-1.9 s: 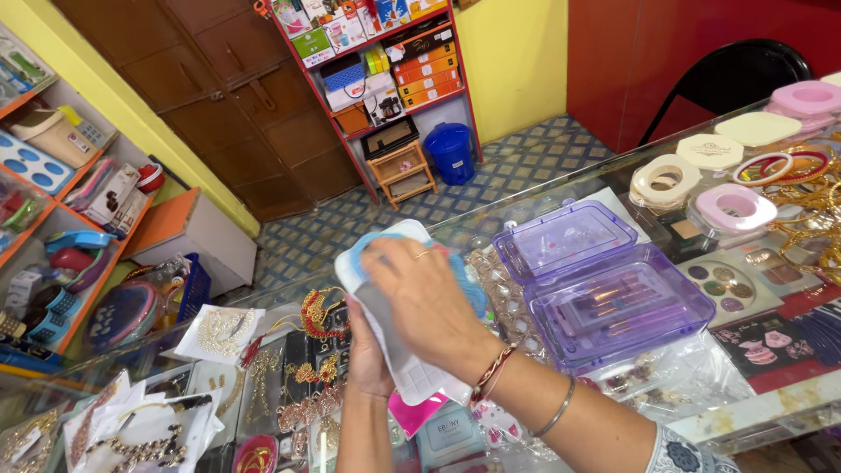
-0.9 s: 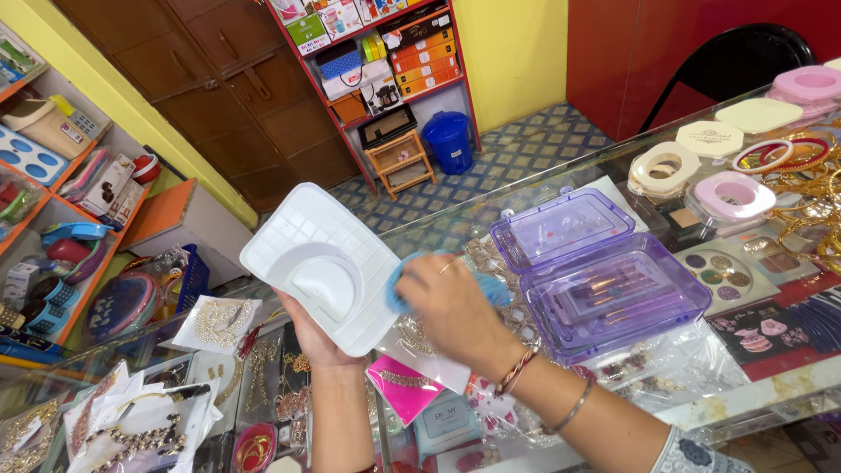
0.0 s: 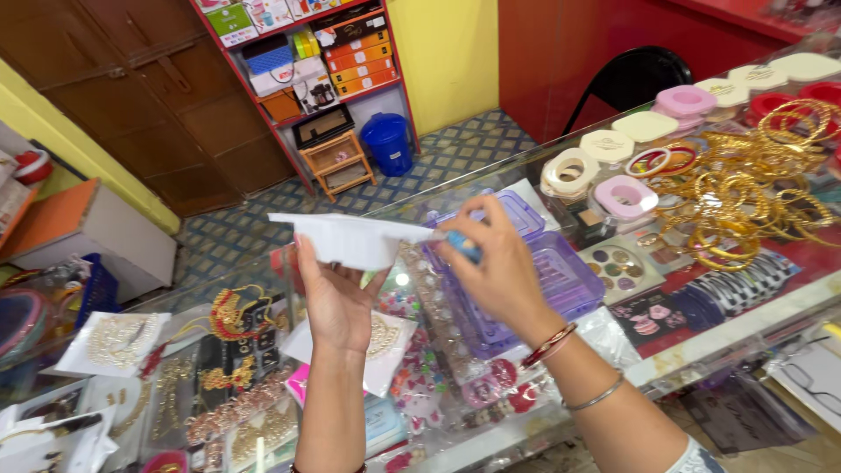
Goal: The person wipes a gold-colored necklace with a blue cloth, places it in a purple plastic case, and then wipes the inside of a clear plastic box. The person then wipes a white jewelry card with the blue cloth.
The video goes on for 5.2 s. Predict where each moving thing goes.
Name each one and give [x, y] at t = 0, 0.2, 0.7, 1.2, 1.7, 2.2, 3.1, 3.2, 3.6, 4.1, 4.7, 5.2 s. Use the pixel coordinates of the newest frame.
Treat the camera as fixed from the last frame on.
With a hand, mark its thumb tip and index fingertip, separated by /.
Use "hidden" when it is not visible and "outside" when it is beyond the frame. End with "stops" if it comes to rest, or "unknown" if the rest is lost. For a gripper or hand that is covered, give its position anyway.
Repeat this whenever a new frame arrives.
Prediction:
white plastic necklace display insert: [352, 239] [424, 206] [500, 238] [499, 266] [501, 291] [505, 297] [491, 284] stops
blue cloth: [464, 244] [540, 247] [599, 254] [596, 269] [589, 274] [578, 280] [676, 266] [639, 258] stops
gold necklace with red beads: [233, 313] [233, 313] [233, 313] [233, 313] [233, 313] [233, 313] [233, 313] [233, 313] [233, 313] [233, 313] [233, 313] [206, 318]
left hand: [294, 241]/[336, 221] [321, 239]/[333, 233] [447, 264]/[439, 247] [451, 293]/[419, 257] [459, 307]/[425, 276] [481, 315]/[449, 271] [496, 308]/[455, 265] [499, 310]/[453, 262] [492, 303]/[452, 255] [464, 318]/[428, 261] [249, 340]/[232, 310] [211, 322]/[205, 325]
right hand: [436, 248]/[443, 232] [512, 222]/[512, 226] [574, 227]/[578, 226] [567, 248]/[573, 246] [563, 272]/[577, 259] [551, 281]/[550, 255] [597, 246]/[604, 211] [569, 255]/[575, 219] [496, 301]/[486, 263] [477, 304]/[447, 266] [296, 361]/[273, 333] [272, 355]/[251, 323]

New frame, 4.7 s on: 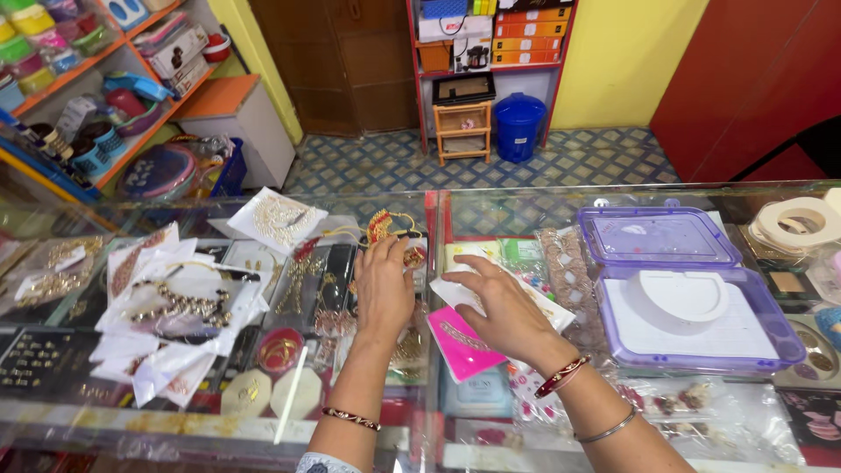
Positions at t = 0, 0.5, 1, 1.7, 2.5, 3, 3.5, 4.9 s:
blue cloth: [830, 326] [830, 326] [830, 326] [830, 326] [830, 326] outside [663, 214] [548, 224]
gold necklace with red beads: [384, 231] [383, 238] [356, 253] [335, 237] [538, 248] [601, 217] [561, 188] [466, 239]
left hand: [406, 272]/[402, 238] [385, 242]/[375, 242] [310, 237]/[326, 232] [279, 207]/[293, 205] [501, 207]/[519, 189] [575, 188]/[587, 169] [560, 202]/[589, 156] [441, 213]/[448, 180]
right hand: [461, 312]/[446, 277] [437, 297]/[426, 258] [373, 277]/[387, 225] [477, 220]/[469, 213] [708, 249]/[714, 218] outside [632, 266]/[622, 215] [569, 275]/[569, 235]

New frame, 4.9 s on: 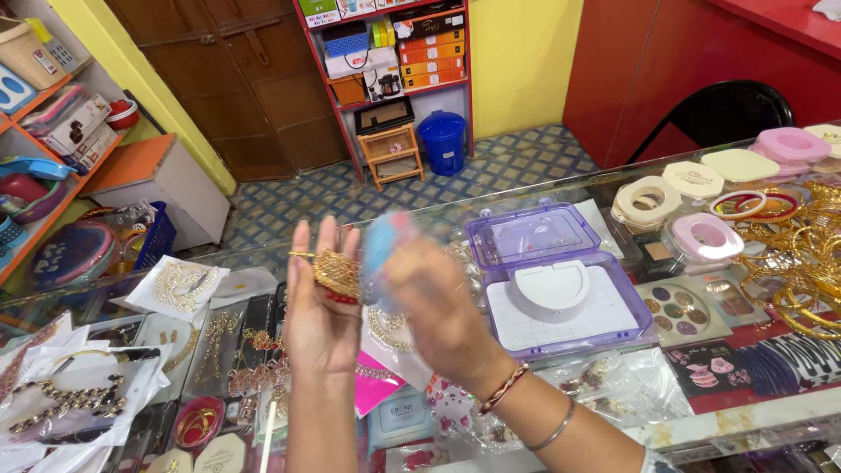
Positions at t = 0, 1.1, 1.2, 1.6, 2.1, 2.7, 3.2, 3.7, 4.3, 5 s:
blue cloth: [388, 250] [399, 250] [424, 228] [399, 285] [424, 294] [408, 275] [403, 270] [395, 276] [422, 267] [429, 299]
gold necklace with red beads: [336, 275] [341, 252] [340, 255] [331, 264] [360, 239] [369, 223] [357, 220] [326, 245] [383, 268] [362, 272]
left hand: [293, 257]/[303, 223] [298, 234]/[304, 200] [280, 237]/[287, 204] [277, 230]/[297, 204] [359, 247]/[374, 216] [369, 236]/[385, 220] [359, 240]/[368, 223] [316, 254]/[323, 234] [379, 281]/[381, 264] [350, 275]/[356, 261]
right hand: [404, 295]/[381, 261] [414, 271]/[387, 228] [435, 260]/[417, 209] [399, 295]/[383, 241] [395, 255]/[409, 234] [407, 274]/[426, 242] [414, 280]/[412, 243] [420, 288]/[395, 246] [428, 249]/[423, 215] [445, 289]/[415, 262]

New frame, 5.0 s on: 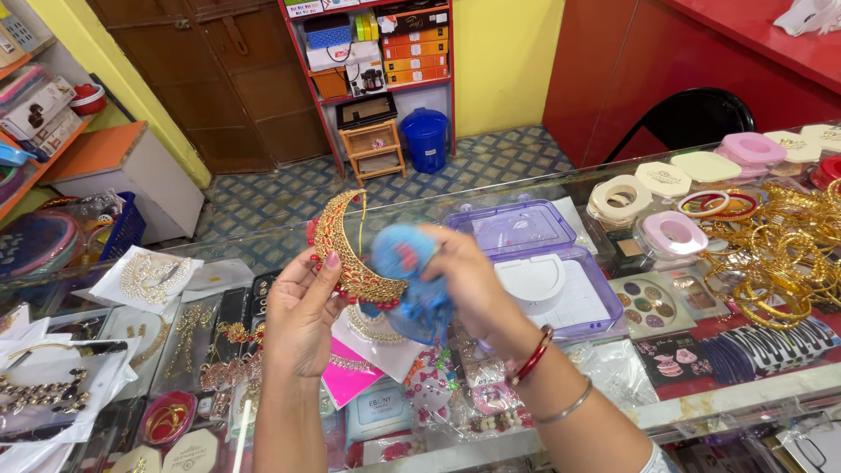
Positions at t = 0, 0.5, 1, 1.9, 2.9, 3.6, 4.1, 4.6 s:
blue cloth: [411, 279] [536, 214] [706, 293] [780, 303] stops
gold necklace with red beads: [344, 256] [336, 239] [465, 173] [542, 234] [553, 288] [538, 317] [531, 315] [530, 310]
left hand: [333, 258]/[339, 245] [316, 249]/[318, 224] [447, 189]/[439, 153] [534, 247]/[518, 216] [522, 271]/[533, 264] [503, 290]/[489, 305] [495, 286]/[472, 296] [493, 270]/[486, 258]
right hand: [426, 274]/[398, 248] [546, 221]/[540, 180] [674, 281]/[663, 258] [594, 206]/[572, 215] [580, 258]/[617, 251] [548, 275]/[578, 277] [561, 265]/[572, 263] [560, 255]/[560, 248]

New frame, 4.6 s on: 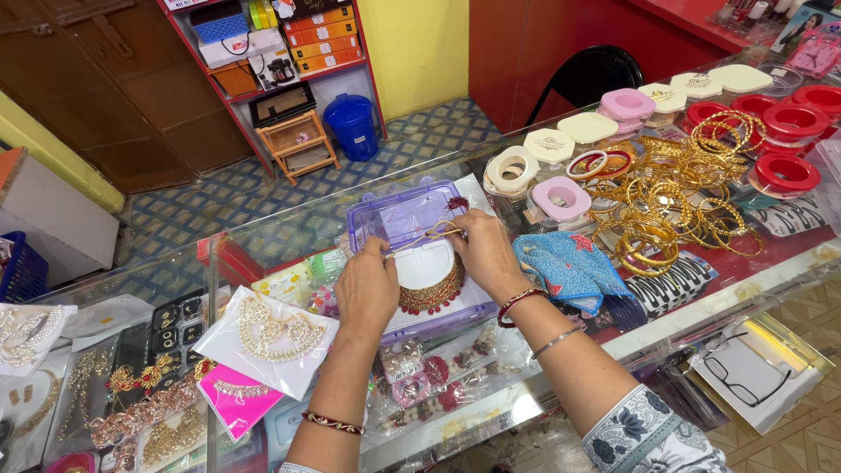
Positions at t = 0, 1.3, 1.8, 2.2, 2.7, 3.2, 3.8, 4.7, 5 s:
left hand: [389, 260]/[382, 249] [401, 257]/[395, 231] [403, 243]/[395, 236] [391, 249]/[387, 246] [384, 257]/[383, 250] [374, 259]/[378, 252] [378, 266]/[378, 260] [376, 265]/[386, 239] [373, 269]/[394, 245]
right hand: [451, 235]/[451, 228] [451, 230]/[449, 222] [439, 237]/[438, 227] [446, 254]/[451, 241] [448, 240]/[444, 238] [449, 240]/[447, 236] [451, 239]/[450, 238] [464, 242]/[447, 234] [456, 245]/[444, 237]

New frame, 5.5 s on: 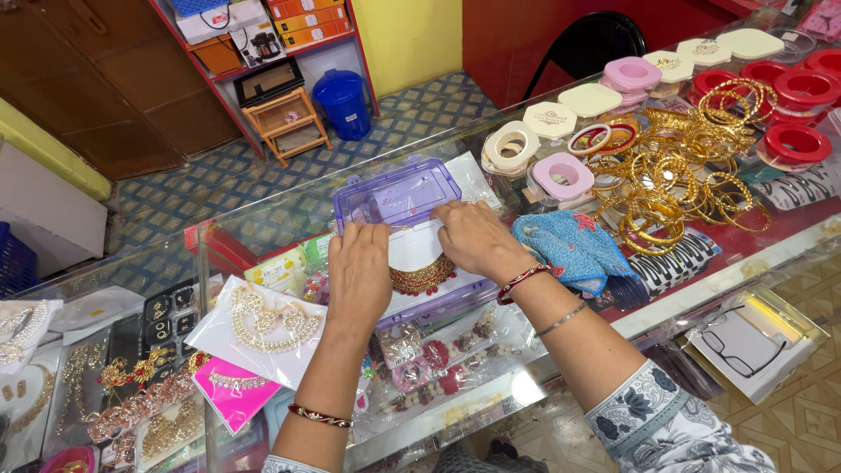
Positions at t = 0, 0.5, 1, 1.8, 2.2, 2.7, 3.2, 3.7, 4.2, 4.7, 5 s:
left hand: [377, 257]/[386, 233] [379, 280]/[378, 229] [373, 276]/[373, 230] [371, 271]/[369, 236] [399, 290]/[374, 235] [408, 277]/[375, 228] [412, 273]/[377, 229] [395, 245]/[386, 223] [392, 239]/[385, 228] [384, 225]/[378, 233] [363, 221]/[360, 226]
right hand: [446, 229]/[437, 218] [436, 280]/[440, 215] [436, 280]/[443, 216] [434, 282]/[439, 210] [449, 262]/[437, 216] [450, 255]/[444, 242] [446, 251]/[432, 215] [427, 251]/[411, 213] [417, 251]/[414, 221] [453, 204]/[429, 201] [465, 192]/[439, 186]

